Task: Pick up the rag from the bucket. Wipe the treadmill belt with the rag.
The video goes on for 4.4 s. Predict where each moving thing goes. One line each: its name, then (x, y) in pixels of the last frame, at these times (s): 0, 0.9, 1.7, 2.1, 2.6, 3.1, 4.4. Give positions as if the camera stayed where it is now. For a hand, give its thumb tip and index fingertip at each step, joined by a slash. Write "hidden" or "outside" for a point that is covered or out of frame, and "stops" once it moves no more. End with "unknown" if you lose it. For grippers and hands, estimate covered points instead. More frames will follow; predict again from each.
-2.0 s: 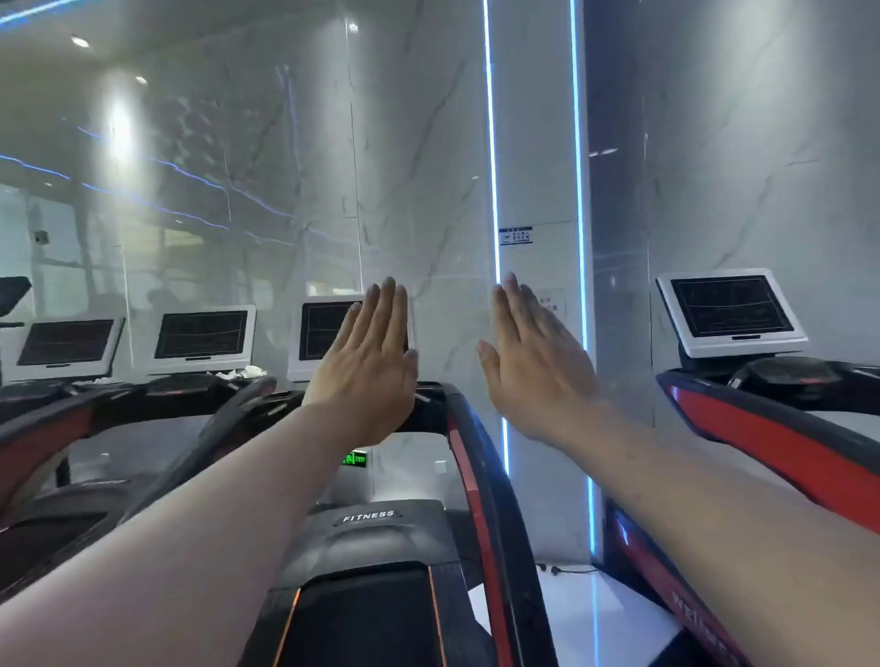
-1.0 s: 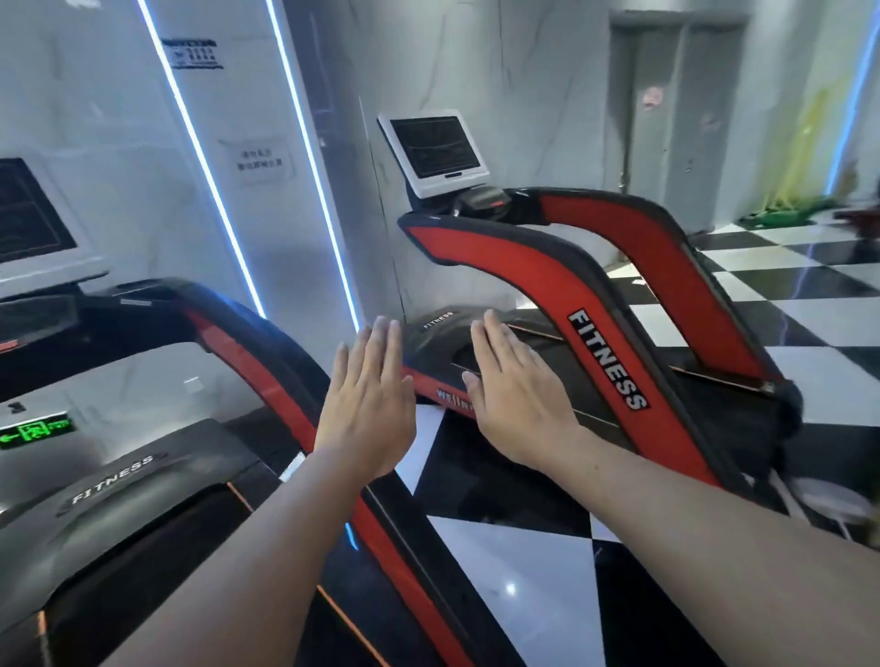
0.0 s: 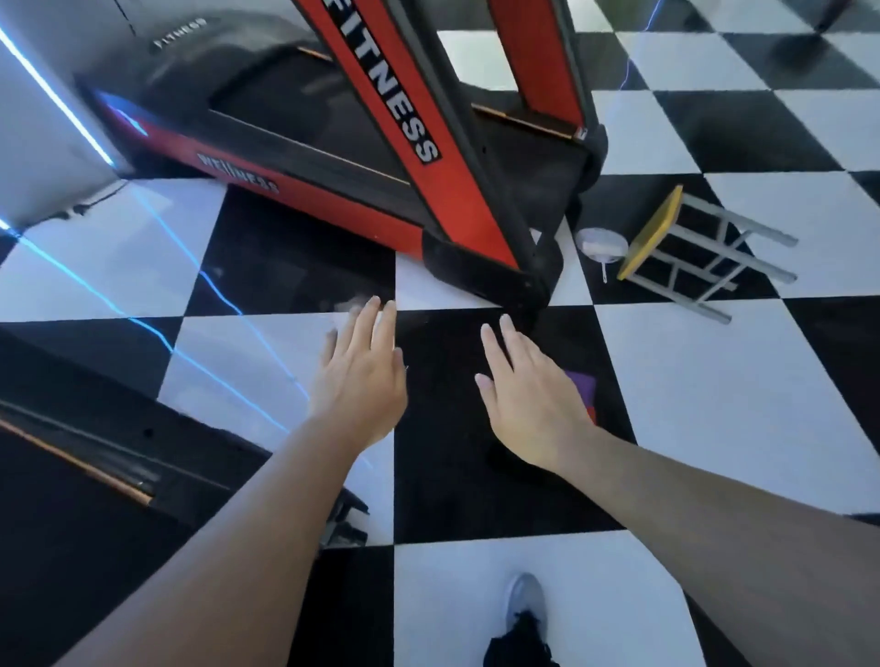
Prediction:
dark folded rag: hidden (544, 431) (536, 431) (493, 436) (371, 472) (253, 558) (218, 618)
left hand: (392, 350)/(385, 302) (491, 425)/(487, 401) (480, 446)/(480, 421) (436, 452)/(431, 426) (303, 509)/(290, 482) (146, 645)/(117, 626) outside
right hand: (482, 372)/(493, 325) (533, 458)/(533, 446) (534, 455)/(538, 436) (487, 457)/(496, 438) (370, 499)/(378, 476) (243, 585)/(258, 555) (193, 637)/(205, 603)

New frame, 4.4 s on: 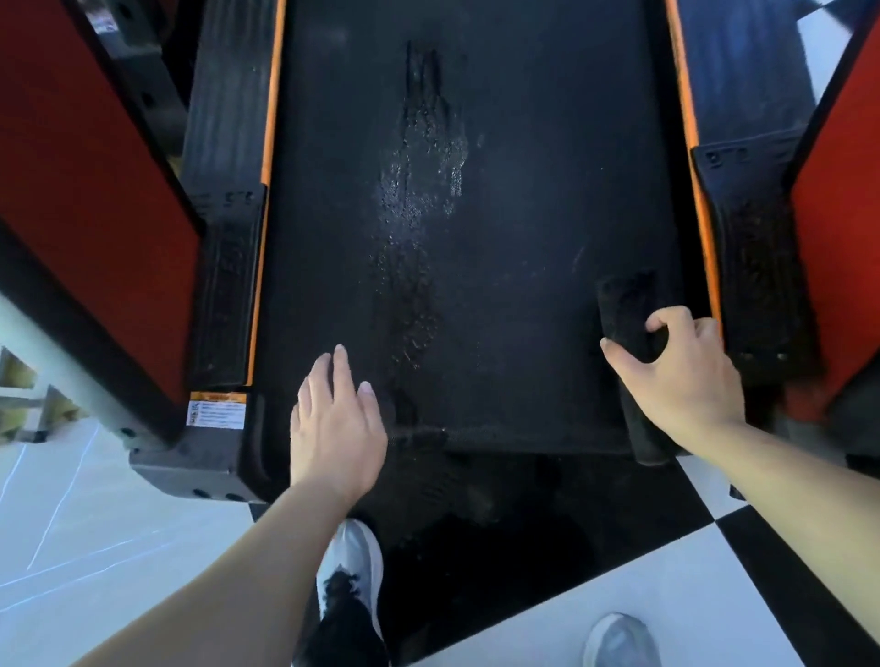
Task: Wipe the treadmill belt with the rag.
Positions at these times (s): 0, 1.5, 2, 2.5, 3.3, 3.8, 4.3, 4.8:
dark folded rag: (641, 364) (648, 336) (650, 346) (654, 345) (499, 355) (334, 374) (285, 374) (342, 376)
left hand: (364, 383)/(338, 345) (329, 335)/(305, 302) (256, 356)/(234, 315) (255, 350)/(235, 309) (241, 354)/(227, 311) (229, 355)/(235, 311) (215, 365)/(224, 318) (218, 350)/(227, 316)
right hand: (607, 345)/(649, 332) (624, 305)/(656, 265) (618, 326)/(651, 284) (616, 325)/(649, 281) (467, 333)/(497, 305) (307, 351)/(323, 309) (281, 368)/(272, 318) (351, 361)/(331, 314)

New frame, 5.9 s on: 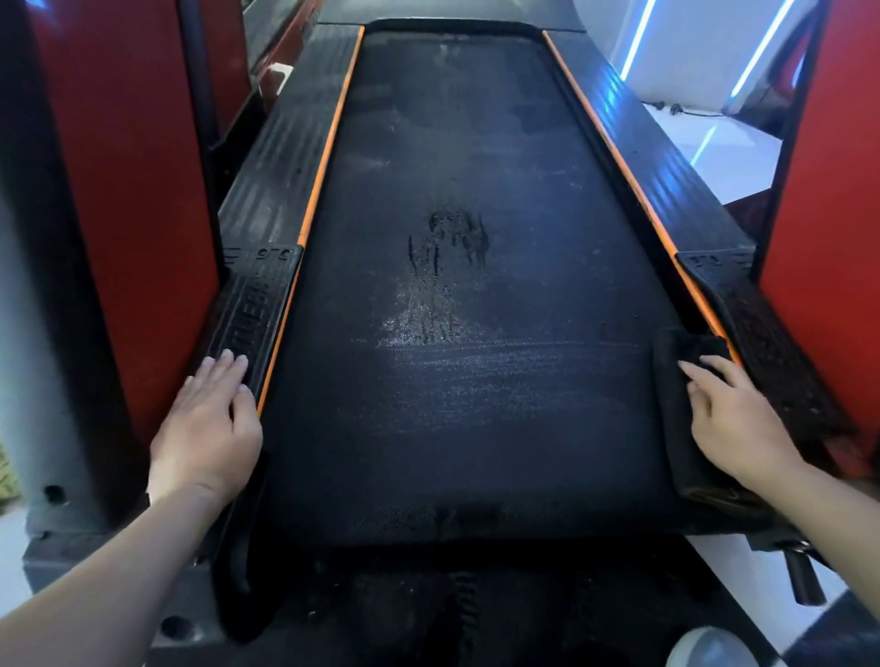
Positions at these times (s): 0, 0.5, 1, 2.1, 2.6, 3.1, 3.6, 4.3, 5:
dark folded rag: (701, 417) (550, 417) (352, 420) (582, 413) (686, 412) (648, 356) (656, 370) (678, 432) (688, 372)
left hand: (235, 389)/(238, 357) (234, 390)/(237, 357) (226, 395)/(236, 356) (263, 396)/(239, 355) (271, 391)/(269, 365) (358, 356)/(330, 328) (357, 380)/(330, 348) (350, 439)/(318, 402) (370, 382)/(342, 352)
right hand: (693, 389)/(681, 367) (535, 380)/(535, 366) (333, 407)/(336, 359) (587, 404)/(569, 364) (644, 392)/(667, 367) (625, 341)/(633, 309) (631, 366)/(643, 327) (656, 436)/(668, 388) (667, 361)/(669, 327)

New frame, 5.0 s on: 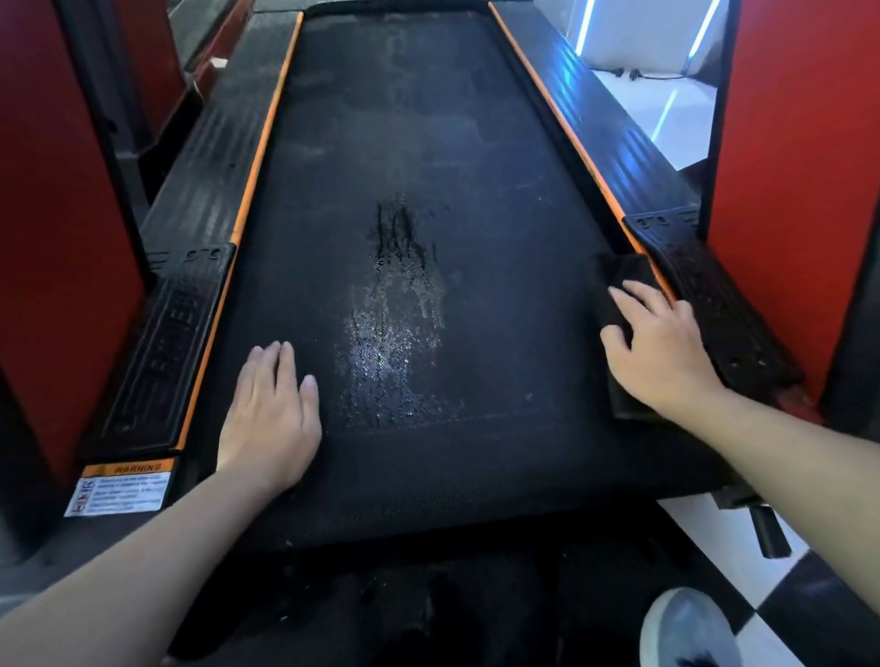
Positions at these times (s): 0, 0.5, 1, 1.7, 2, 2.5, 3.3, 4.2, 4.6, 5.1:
dark folded rag: (635, 337) (620, 345) (633, 373) (652, 381) (550, 401) (293, 437) (330, 412) (644, 361) (559, 366) (303, 381)
left hand: (306, 378)/(278, 350) (307, 399)/(279, 364) (307, 435)/(278, 394) (191, 430)/(167, 394) (186, 433)/(164, 387) (150, 445)/(164, 383) (185, 437)/(166, 388) stops
right hand: (613, 327)/(615, 292) (604, 343)/(611, 305) (619, 374)/(623, 332) (626, 377)/(637, 345) (512, 387)/(536, 363) (262, 459)/(268, 392) (348, 411)/(321, 363) (606, 349)/(627, 327) (524, 355)/(545, 329) (261, 378)/(287, 347)

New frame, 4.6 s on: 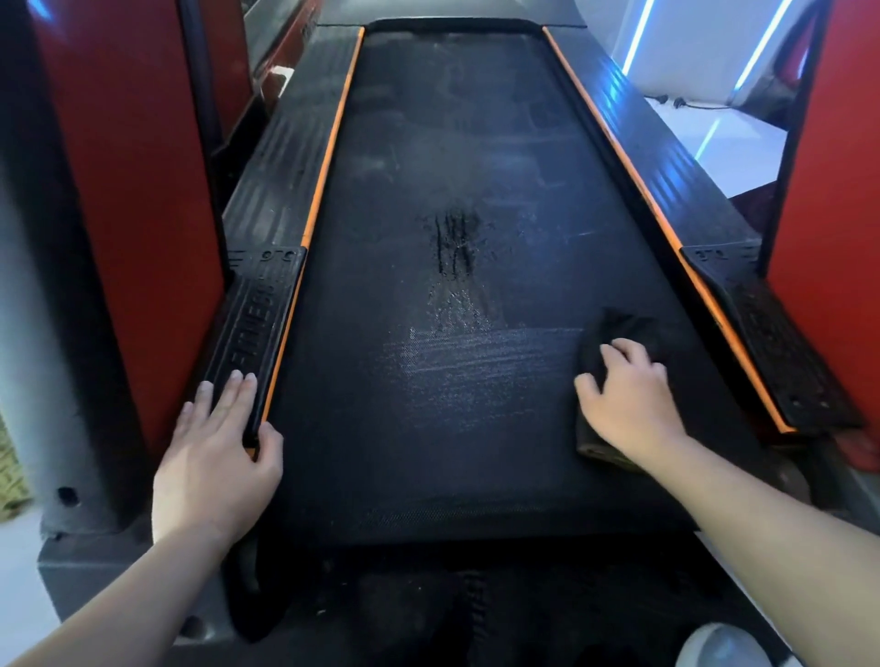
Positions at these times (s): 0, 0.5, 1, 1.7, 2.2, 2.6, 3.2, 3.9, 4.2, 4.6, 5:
dark folded rag: (619, 389) (372, 384) (329, 384) (611, 369) (695, 370) (637, 350) (613, 355) (625, 393) (635, 414) (642, 417) (624, 352)
left hand: (264, 429)/(247, 382) (263, 430)/(244, 379) (254, 418)/(248, 373) (257, 418)/(249, 377) (260, 422)/(246, 380) (345, 373)/(314, 339) (377, 377)/(350, 342) (375, 406)/(347, 367) (374, 424)/(346, 384) (359, 420)/(346, 410) (366, 371)/(340, 339)
right hand: (585, 376)/(604, 352) (337, 378)/(357, 350) (301, 390)/(311, 359) (598, 363)/(596, 339) (656, 357)/(677, 335) (616, 346)/(618, 319) (596, 355)/(605, 321) (611, 399)/(619, 364) (622, 420)/(627, 383) (626, 410)/(625, 380) (606, 346)/(612, 315)

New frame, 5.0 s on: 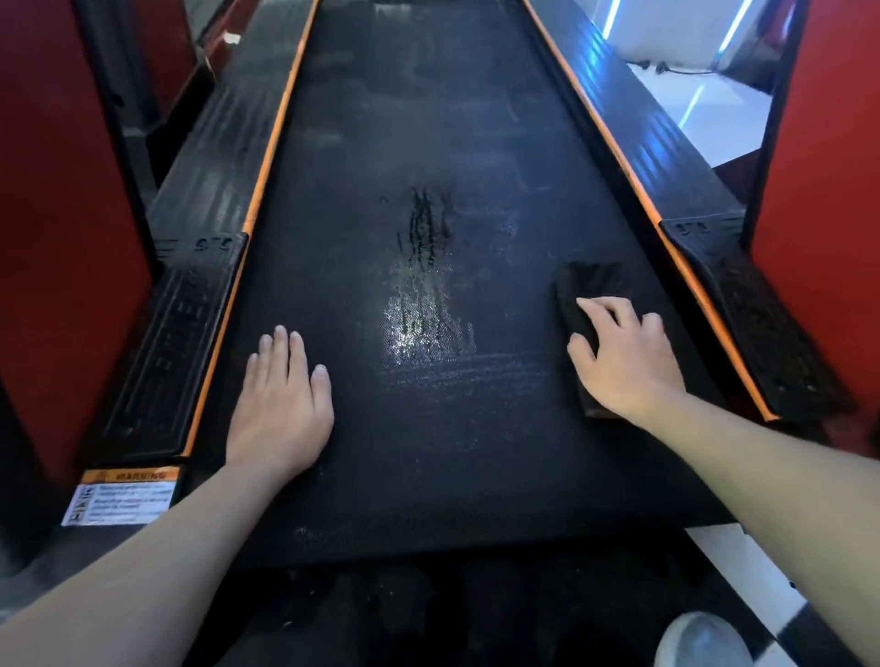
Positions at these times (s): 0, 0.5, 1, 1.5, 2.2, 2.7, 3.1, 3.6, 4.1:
dark folded rag: (598, 338) (611, 365) (631, 419) (700, 394) (699, 402) (698, 417) (526, 432) (297, 454) (258, 440)
left hand: (314, 370)/(285, 335) (314, 391)/(284, 353) (310, 453)/(276, 412) (265, 439)/(243, 401) (314, 458)/(289, 408) (195, 434)/(180, 396) (189, 428)/(175, 377) (174, 427)/(164, 379) (177, 427)/(166, 378)
right hand: (578, 332)/(585, 298) (590, 366)/(598, 326) (612, 427)/(617, 385) (684, 391)/(676, 355) (683, 404)/(683, 375) (671, 405)/(674, 378) (493, 431)/(512, 412) (249, 456)/(273, 403) (264, 464)/(240, 398)

